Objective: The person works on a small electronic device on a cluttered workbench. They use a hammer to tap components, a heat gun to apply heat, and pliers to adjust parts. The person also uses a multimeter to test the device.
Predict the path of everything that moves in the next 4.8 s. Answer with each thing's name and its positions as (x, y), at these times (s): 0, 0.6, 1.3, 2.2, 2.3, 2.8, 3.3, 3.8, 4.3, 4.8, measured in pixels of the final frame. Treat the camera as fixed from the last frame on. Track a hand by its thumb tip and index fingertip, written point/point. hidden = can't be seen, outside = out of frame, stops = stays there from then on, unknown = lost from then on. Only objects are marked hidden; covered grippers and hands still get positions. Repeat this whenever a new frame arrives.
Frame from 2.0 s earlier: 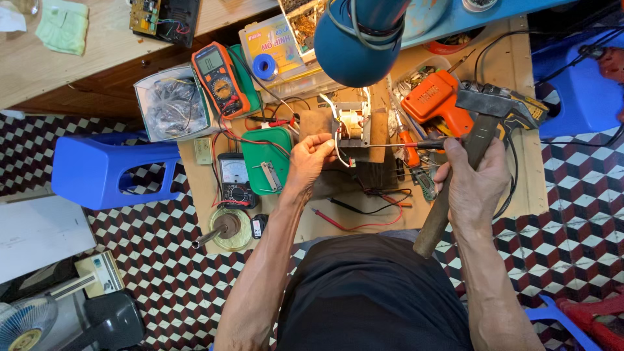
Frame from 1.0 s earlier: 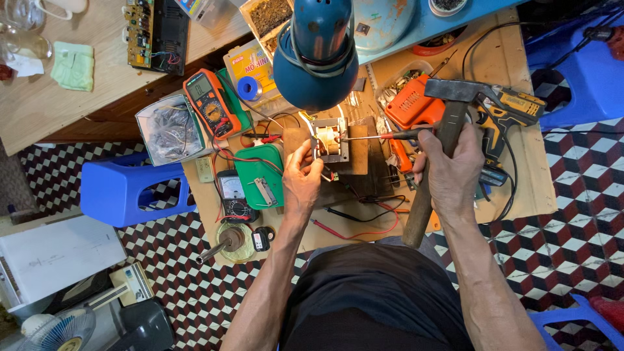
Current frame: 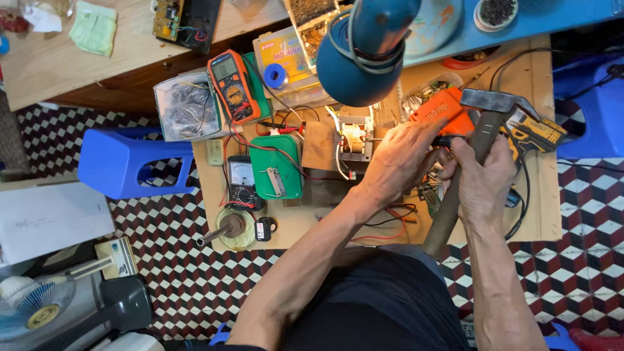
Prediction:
wooden-handled hammer: (470, 164) (513, 206) (517, 208) (514, 196) (501, 199) (442, 194) (427, 210) stops
long screwdriver with black and red handle: (439, 141) (437, 146) (432, 142) (431, 132) (430, 131) (397, 135) (383, 135) (391, 134) (389, 149) (410, 130)
left hand: (436, 155)/(442, 120) (430, 156)/(446, 131) (424, 151)/(441, 122) (421, 141)/(430, 117) (424, 140)/(431, 117) (329, 158)/(324, 144) (327, 145)/(328, 142) (334, 141)/(335, 138) (363, 161)/(322, 132) (362, 159)/(327, 123)
right hand: (457, 139)/(469, 133) (512, 170)/(507, 169) (521, 167)/(514, 160) (504, 152)/(497, 149) (484, 158)/(480, 156) (427, 199)/(438, 182) (425, 117)/(419, 119) (429, 119)/(425, 117) (424, 146)/(424, 144) (438, 127)/(436, 120)

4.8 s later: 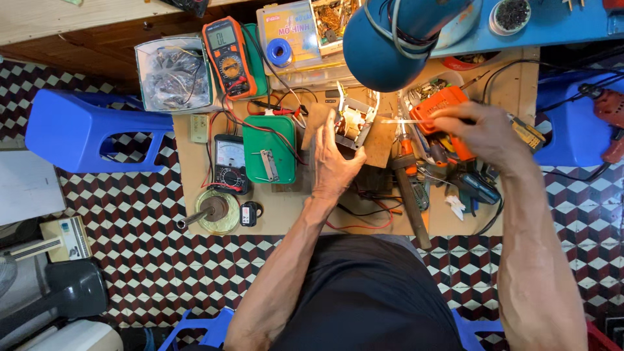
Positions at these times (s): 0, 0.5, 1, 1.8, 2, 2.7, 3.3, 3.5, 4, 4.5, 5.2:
wooden-handled hammer: (409, 200) (409, 200) (409, 200) (409, 200) (409, 200) (409, 193) (443, 240) (459, 231) (455, 183) (456, 178) (467, 227)
long screwdriver with black and red handle: (427, 121) (416, 177) (401, 167) (410, 171) (420, 163) (413, 166) (417, 172) (425, 166) (422, 156) (425, 155) (427, 150)
left hand: (362, 149)/(331, 109) (351, 148)/(330, 122) (353, 148)/(331, 123) (405, 180)/(411, 153) (414, 172)/(430, 145) (409, 172)/(431, 149) (412, 177)/(433, 155) (418, 170)/(438, 153) (412, 158)/(428, 147) (424, 164)/(441, 139) (421, 157)/(434, 136)
right hand: (441, 122)/(438, 116) (430, 185)/(422, 178) (412, 172)/(406, 167) (411, 170)/(415, 161) (419, 164)/(428, 156) (404, 203)/(417, 194) (447, 224)/(438, 221) (472, 215)/(456, 211) (464, 159)/(455, 161) (459, 157)/(453, 157) (478, 203)/(470, 192)

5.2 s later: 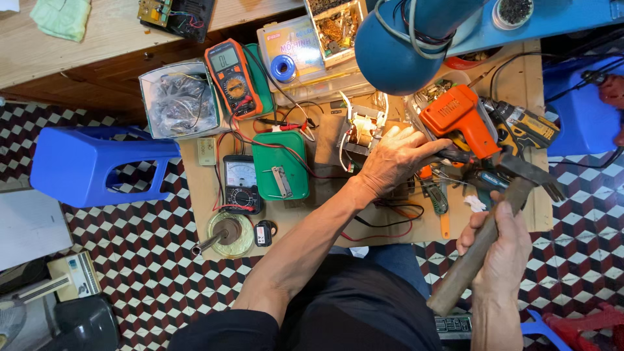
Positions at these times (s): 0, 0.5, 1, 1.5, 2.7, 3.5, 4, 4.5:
wooden-handled hammer: (492, 229) (476, 231) (470, 236) (480, 240) (444, 252) stops
long screwdriver with black and red handle: (441, 153) (433, 150) (433, 151) (435, 156) (418, 153) (412, 132) (419, 138) (424, 137)
small transformer with wires: (364, 130) (364, 130) (364, 130) (364, 130) (354, 135) (352, 137) (357, 139) (358, 135)
wooden block: (351, 141) (351, 141) (351, 141) (351, 141) (378, 152) (382, 143) stops
left hand: (435, 160)/(448, 139) (434, 160)/(445, 141) (425, 162)/(439, 141) (425, 164)/(439, 142) (321, 132)/(323, 127) (378, 149)/(328, 127) (375, 149)/(331, 129) (376, 148)/(337, 130)
right hand: (501, 204)/(490, 193) (488, 203)/(474, 195) (483, 201)/(467, 195) (487, 195)/(469, 190) (401, 165)/(407, 144) (413, 143)/(415, 125) (419, 145)/(418, 135) (425, 149)/(423, 142)

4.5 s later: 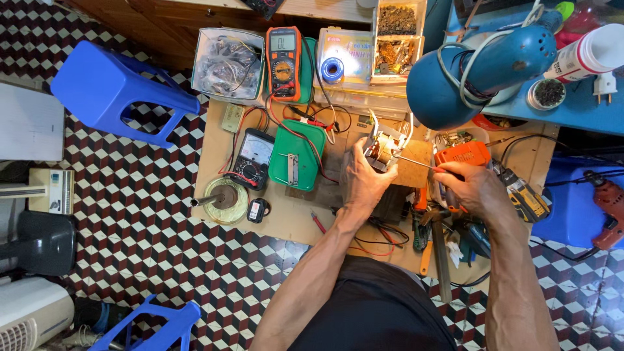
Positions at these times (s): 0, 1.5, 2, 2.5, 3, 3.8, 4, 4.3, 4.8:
small transformer with wires: (384, 148) (399, 148) (389, 163) (387, 159) (384, 161) (379, 153) stops
left hand: (393, 165)/(363, 139) (410, 187)/(396, 166) (402, 193)/(376, 131) (404, 180)/(379, 137) (395, 157)/(383, 145) (403, 168)/(371, 128) (404, 170)/(374, 131) (400, 167)/(370, 131) (398, 164)/(368, 135)
right hand: (436, 181)/(435, 175) (409, 164)/(398, 161) (406, 174)/(396, 168) (434, 155)/(409, 182) (467, 166)/(434, 174) (464, 201)/(451, 201) (471, 218)/(461, 217) (515, 259)/(503, 254) (439, 242)/(442, 238)

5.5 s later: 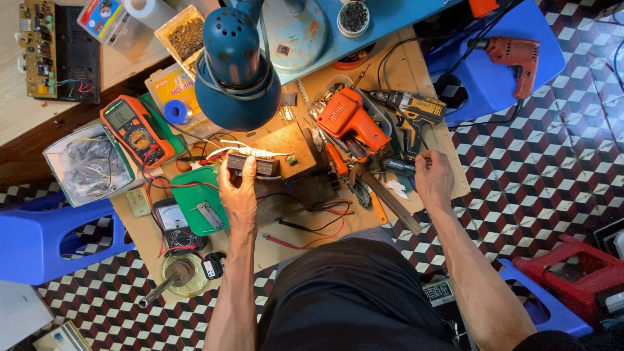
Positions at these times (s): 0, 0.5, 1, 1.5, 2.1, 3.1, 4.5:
orange soldering gun: (347, 116) (347, 116) (347, 116) (343, 108) (458, 150) (444, 166) (444, 166)
left hand: (251, 160)/(235, 151) (251, 156)/(235, 145) (249, 154)/(234, 143) (248, 154)/(233, 143) (251, 153)/(231, 145) (248, 153)/(235, 142) (264, 166)/(222, 150)
right hand: (419, 156)/(423, 156) (392, 165)/(402, 151) (405, 153)/(409, 147) (354, 133)/(367, 100) (447, 176)/(478, 161) (364, 141)/(369, 136) (341, 119)/(346, 111)

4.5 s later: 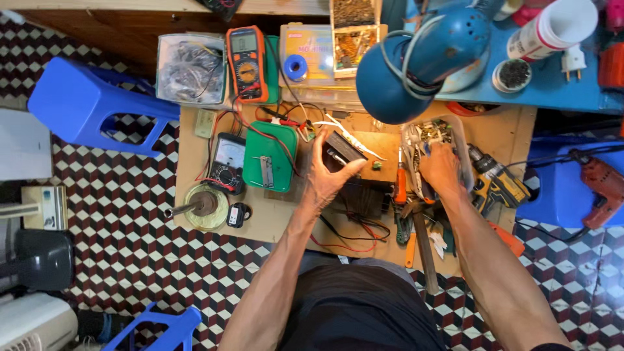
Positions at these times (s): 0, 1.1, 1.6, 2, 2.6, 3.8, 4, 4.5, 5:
small transformer with wires: (342, 152) (343, 144) (326, 129) (346, 140) (351, 152) (342, 142) (341, 138) (339, 138) (333, 143)
blue-handled pliers: (421, 156) (463, 199) (383, 166) (388, 153) (426, 166) (379, 203) (381, 201) stops
left hand: (359, 163)/(325, 128) (357, 164)/(335, 116) (345, 148)/(314, 103) (350, 160)/(347, 121) (358, 168)/(344, 141) (340, 137)/(330, 130) (336, 130)/(330, 131) (334, 118)/(339, 123) (334, 126)/(330, 127)
right hand: (425, 153)/(432, 148) (467, 210)/(449, 186) (380, 150)/(371, 155) (388, 136)/(381, 133) (413, 164)/(424, 152) (377, 200)/(369, 205) (378, 196)/(374, 204) (379, 195)/(374, 208) (380, 191)/(377, 206)

